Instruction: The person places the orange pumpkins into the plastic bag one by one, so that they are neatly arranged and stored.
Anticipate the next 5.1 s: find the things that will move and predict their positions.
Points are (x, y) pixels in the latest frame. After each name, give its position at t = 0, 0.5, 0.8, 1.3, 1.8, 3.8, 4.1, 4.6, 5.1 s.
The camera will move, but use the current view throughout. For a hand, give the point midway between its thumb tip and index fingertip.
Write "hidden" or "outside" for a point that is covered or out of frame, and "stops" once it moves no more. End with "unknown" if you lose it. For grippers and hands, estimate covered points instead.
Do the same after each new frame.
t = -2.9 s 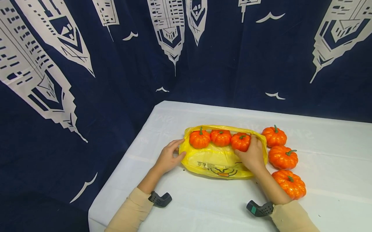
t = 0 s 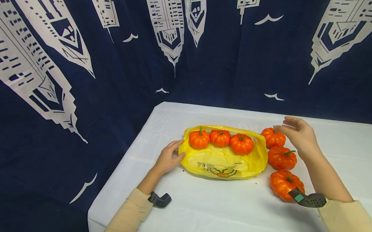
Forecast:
small orange pumpkin: (273, 138) (273, 138) (273, 138) (273, 138) (273, 138) (268, 128) (263, 129) (254, 131) (243, 135)

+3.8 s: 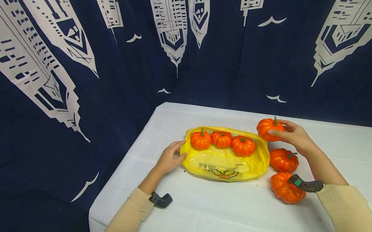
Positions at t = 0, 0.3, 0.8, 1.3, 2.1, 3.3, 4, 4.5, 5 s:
small orange pumpkin: (271, 130) (266, 130) (256, 133) (246, 137) (227, 145) (205, 153) (200, 156) stops
right hand: (277, 125) (272, 125) (262, 128) (250, 132) (232, 140) (210, 148) (205, 152) stops

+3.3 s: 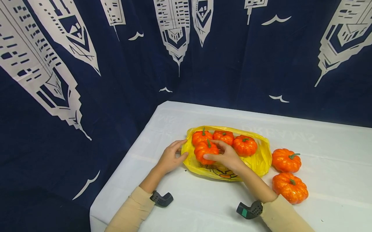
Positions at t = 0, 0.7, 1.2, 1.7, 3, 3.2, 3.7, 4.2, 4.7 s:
small orange pumpkin: (207, 153) (201, 155) stops
right hand: (211, 147) (207, 151) (206, 152) (205, 153) (220, 151) (224, 152) (238, 154) (250, 156) (275, 152)

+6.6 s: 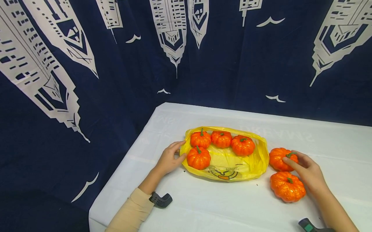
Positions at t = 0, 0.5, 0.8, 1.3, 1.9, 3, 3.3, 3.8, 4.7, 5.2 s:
small orange pumpkin: (283, 160) (283, 159) (283, 159) (283, 159) (283, 159) (279, 154) (272, 154) (258, 153) (233, 152) (226, 155)
right hand: (295, 155) (292, 156) (292, 156) (293, 156) (296, 156) (290, 151) (283, 151) (268, 148) (242, 147) (234, 150)

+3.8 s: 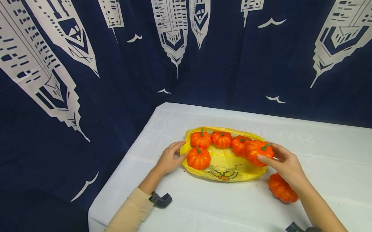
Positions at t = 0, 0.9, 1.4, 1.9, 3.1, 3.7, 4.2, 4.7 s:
small orange pumpkin: (259, 153) (233, 153) (227, 156) (223, 158) stops
right hand: (268, 149) (243, 148) (234, 151) (230, 152) (228, 154) (231, 151) (244, 152) (269, 158)

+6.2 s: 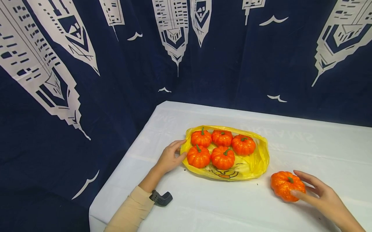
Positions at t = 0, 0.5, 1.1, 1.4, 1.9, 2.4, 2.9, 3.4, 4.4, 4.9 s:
large orange pumpkin: (288, 186) (288, 186) (288, 184) (285, 180) (269, 165) (247, 158) (245, 157) (246, 157) (248, 161) (247, 163)
right hand: (297, 180) (295, 182) (295, 180) (293, 176) (277, 162) (256, 155) (254, 154) (254, 154) (255, 158) (253, 159)

